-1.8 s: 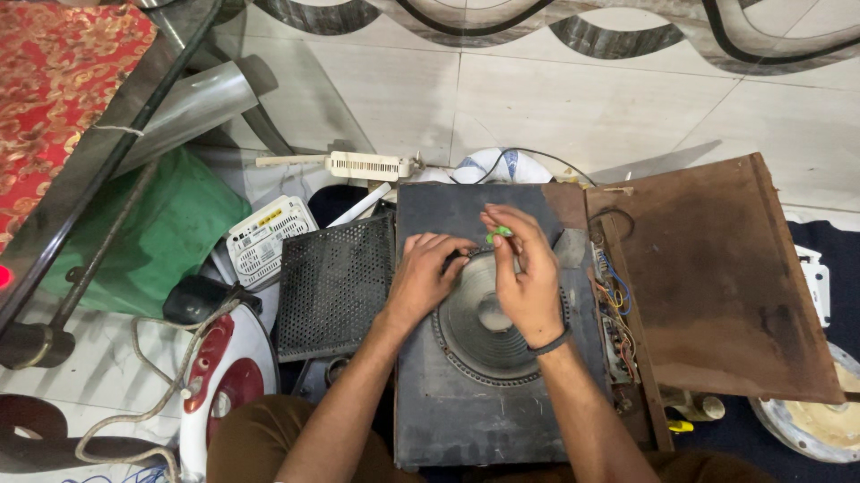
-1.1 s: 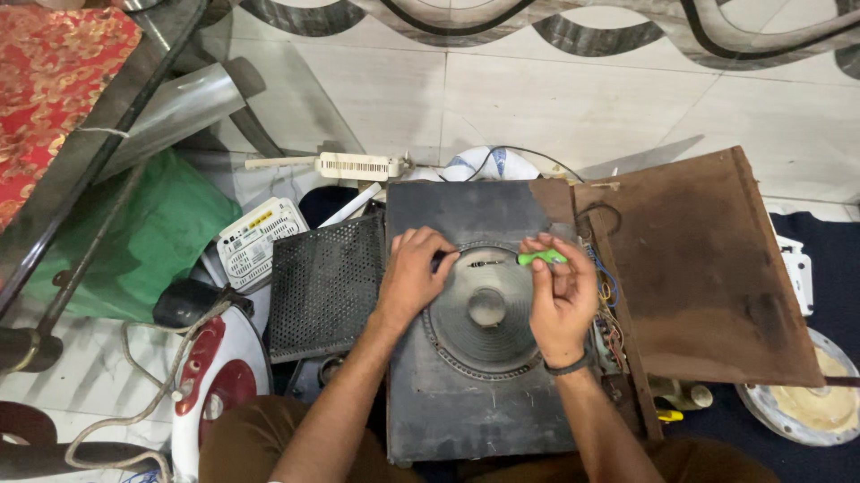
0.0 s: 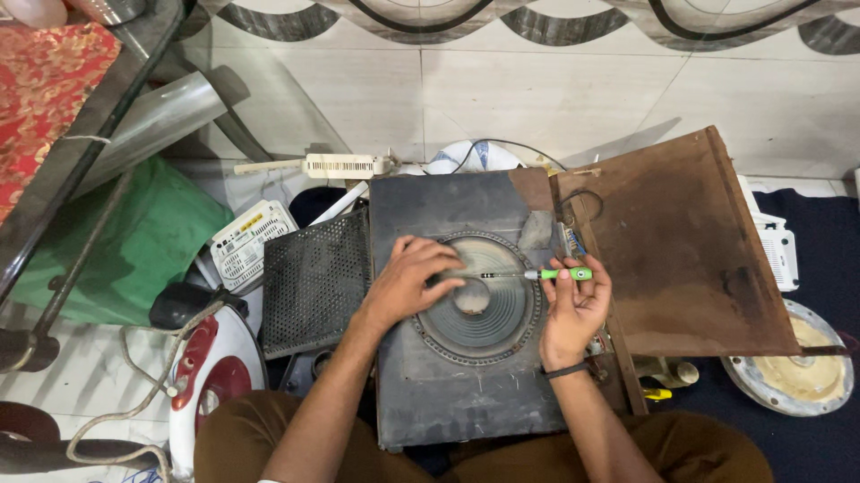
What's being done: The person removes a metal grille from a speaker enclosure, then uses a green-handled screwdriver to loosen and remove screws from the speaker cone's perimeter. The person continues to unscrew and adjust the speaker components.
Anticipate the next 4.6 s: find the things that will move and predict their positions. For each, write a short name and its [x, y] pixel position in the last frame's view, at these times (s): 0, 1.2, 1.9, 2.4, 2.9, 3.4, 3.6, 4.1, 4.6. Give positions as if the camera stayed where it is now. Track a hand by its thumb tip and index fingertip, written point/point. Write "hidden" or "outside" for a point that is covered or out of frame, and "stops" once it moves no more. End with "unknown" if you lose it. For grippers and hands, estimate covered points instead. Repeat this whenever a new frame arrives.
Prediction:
green-handled screwdriver: [548, 274] [572, 254] [557, 240] [550, 233] [549, 236] [548, 234] [548, 238] [541, 240] [551, 244]
left hand: [462, 288]/[461, 269] [441, 255]/[435, 228] [526, 259]/[531, 248] stops
right hand: [565, 274]/[587, 258] [574, 256]/[601, 236] [549, 246]/[561, 219] [541, 239]/[549, 209] [538, 244]/[549, 215] [542, 242]/[541, 207] [543, 249]/[550, 210] [547, 248]/[551, 226] [537, 250]/[544, 235]

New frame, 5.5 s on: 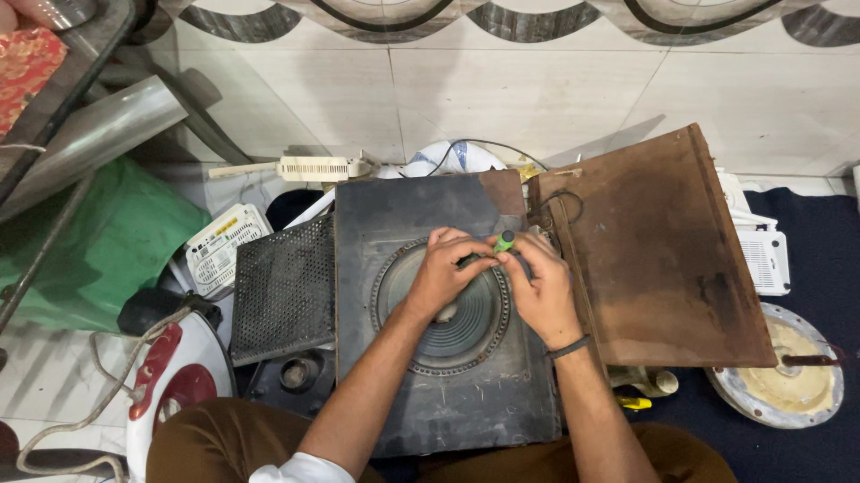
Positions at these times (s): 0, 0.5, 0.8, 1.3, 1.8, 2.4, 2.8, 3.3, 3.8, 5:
right hand: [503, 254]/[499, 242] [497, 257]/[510, 244] [503, 255]/[501, 244] [500, 256]/[517, 239] [497, 262]/[508, 235] [498, 259]/[509, 234] [501, 258]/[499, 248] [499, 253]/[523, 244] [503, 255]/[512, 243] [494, 256]/[515, 242]

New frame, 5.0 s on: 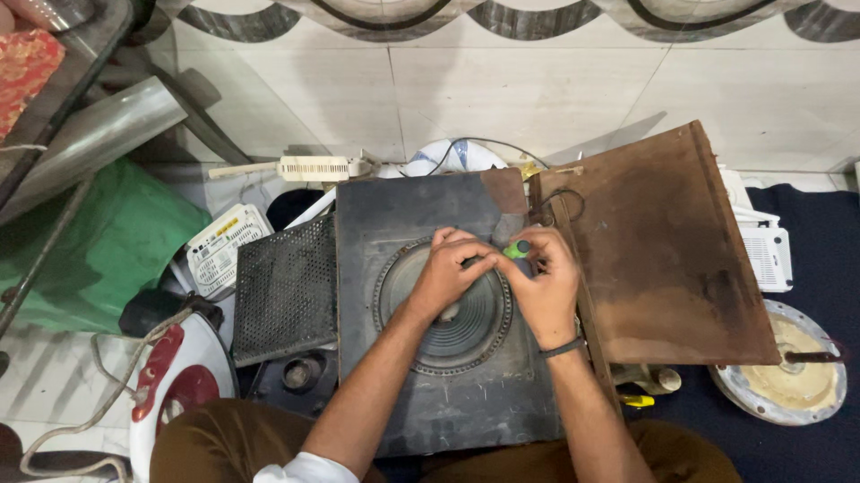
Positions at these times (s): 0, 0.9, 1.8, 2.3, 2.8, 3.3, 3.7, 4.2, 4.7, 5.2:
green-handled screwdriver: [513, 251] [504, 246] [518, 249] [520, 251] [514, 250] [511, 258] [521, 243] [507, 248] [527, 246] [536, 242]
left hand: [494, 262]/[493, 257] [499, 267]/[491, 257] [497, 266]/[498, 257] [496, 267]/[499, 259] [498, 269]/[500, 261] [498, 269]/[494, 262] [498, 268]/[499, 258] [499, 270]/[496, 260] [492, 279]/[504, 251] [497, 281]/[505, 255]
right hand: [496, 255]/[518, 241] [502, 261]/[507, 242] [507, 259]/[507, 248] [500, 255]/[519, 241] [507, 257]/[513, 216] [497, 263]/[494, 246] [509, 251]/[499, 226] [506, 259]/[513, 239] [514, 254]/[515, 237] [527, 249]/[530, 227]

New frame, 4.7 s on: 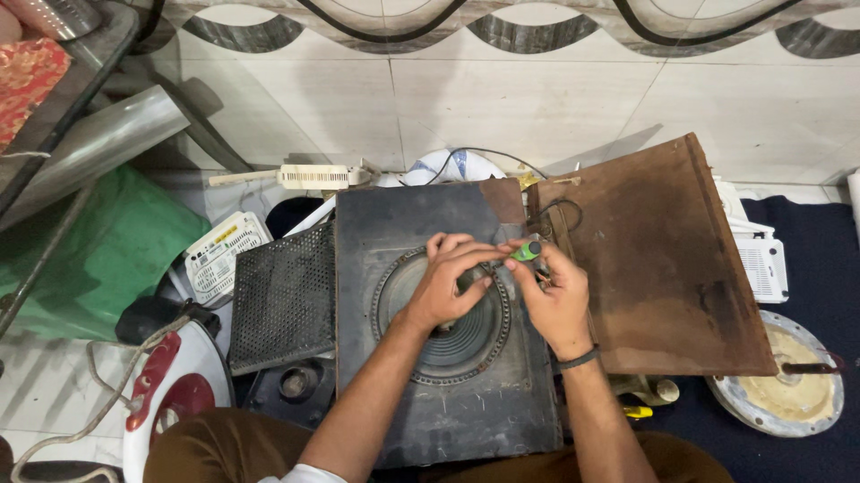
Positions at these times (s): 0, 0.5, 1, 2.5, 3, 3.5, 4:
green-handled screwdriver: [523, 254] [532, 249] [514, 252] [518, 274] [518, 273] [515, 275] [510, 280]
left hand: [488, 285]/[500, 258] [493, 288]/[501, 262] [450, 257]/[462, 246] [387, 285]/[370, 241] [369, 280]/[359, 243] [361, 276]/[357, 244] [355, 272]/[354, 237]
right hand: [510, 261]/[511, 244] [523, 257]/[526, 235] [504, 262]/[510, 244] [490, 290]/[521, 288] [494, 284]/[522, 292] [499, 281]/[523, 289] [490, 288]/[513, 293]

